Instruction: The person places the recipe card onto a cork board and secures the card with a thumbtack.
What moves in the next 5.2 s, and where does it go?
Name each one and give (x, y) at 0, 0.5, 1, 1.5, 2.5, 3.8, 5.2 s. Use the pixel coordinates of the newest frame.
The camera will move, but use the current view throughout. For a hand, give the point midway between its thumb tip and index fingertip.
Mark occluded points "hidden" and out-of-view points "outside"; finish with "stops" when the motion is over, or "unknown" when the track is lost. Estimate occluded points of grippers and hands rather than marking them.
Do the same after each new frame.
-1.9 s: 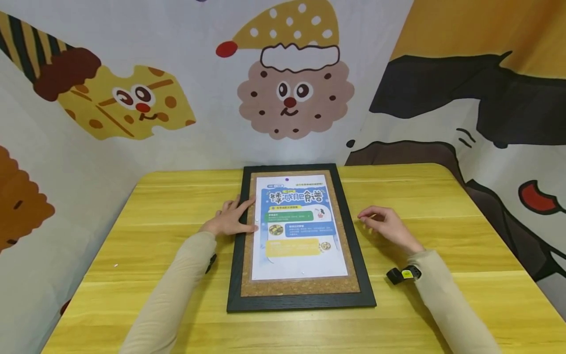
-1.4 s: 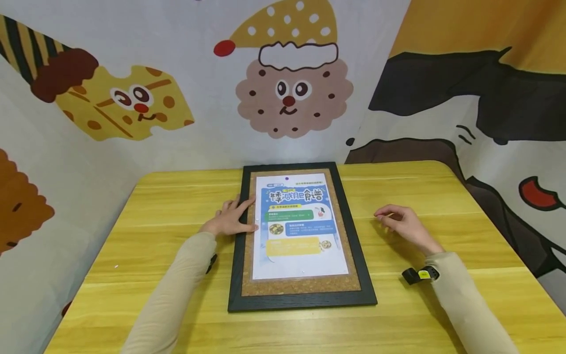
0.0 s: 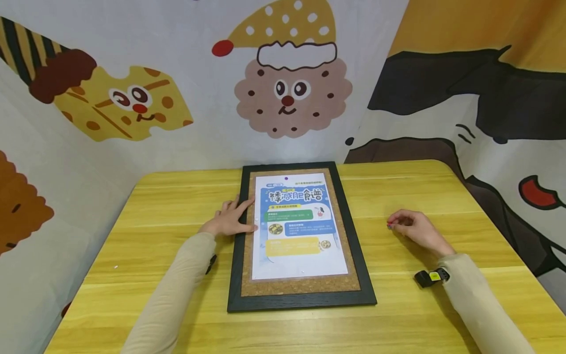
pink thumbtack: (389, 225) (388, 225) (385, 221) (379, 215) (361, 209) (335, 205) (332, 207)
right hand: (393, 225) (391, 223) (388, 222) (381, 217) (359, 213) (333, 207) (331, 210)

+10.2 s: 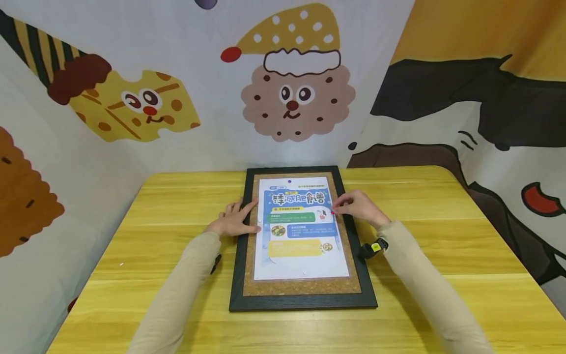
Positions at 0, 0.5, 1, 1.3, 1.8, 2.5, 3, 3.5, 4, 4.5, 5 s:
blue thumbtack: hidden hidden hidden hidden hidden hidden hidden hidden (361, 229) (354, 231) (343, 238)
right hand: (335, 209) (348, 211) (364, 214) (371, 218) (383, 225) (388, 231) (387, 230) (376, 229) (364, 229) (354, 232) (342, 241)

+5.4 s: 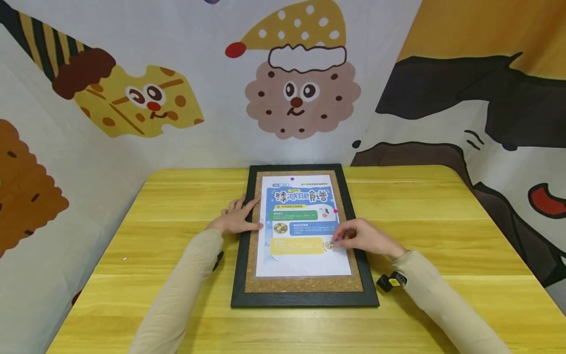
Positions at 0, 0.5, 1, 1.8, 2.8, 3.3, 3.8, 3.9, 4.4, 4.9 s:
blue thumbtack: (335, 242) (325, 250) (313, 257) (306, 267) (307, 268) stops
right hand: (337, 244) (327, 252) (314, 260) (306, 275) stops

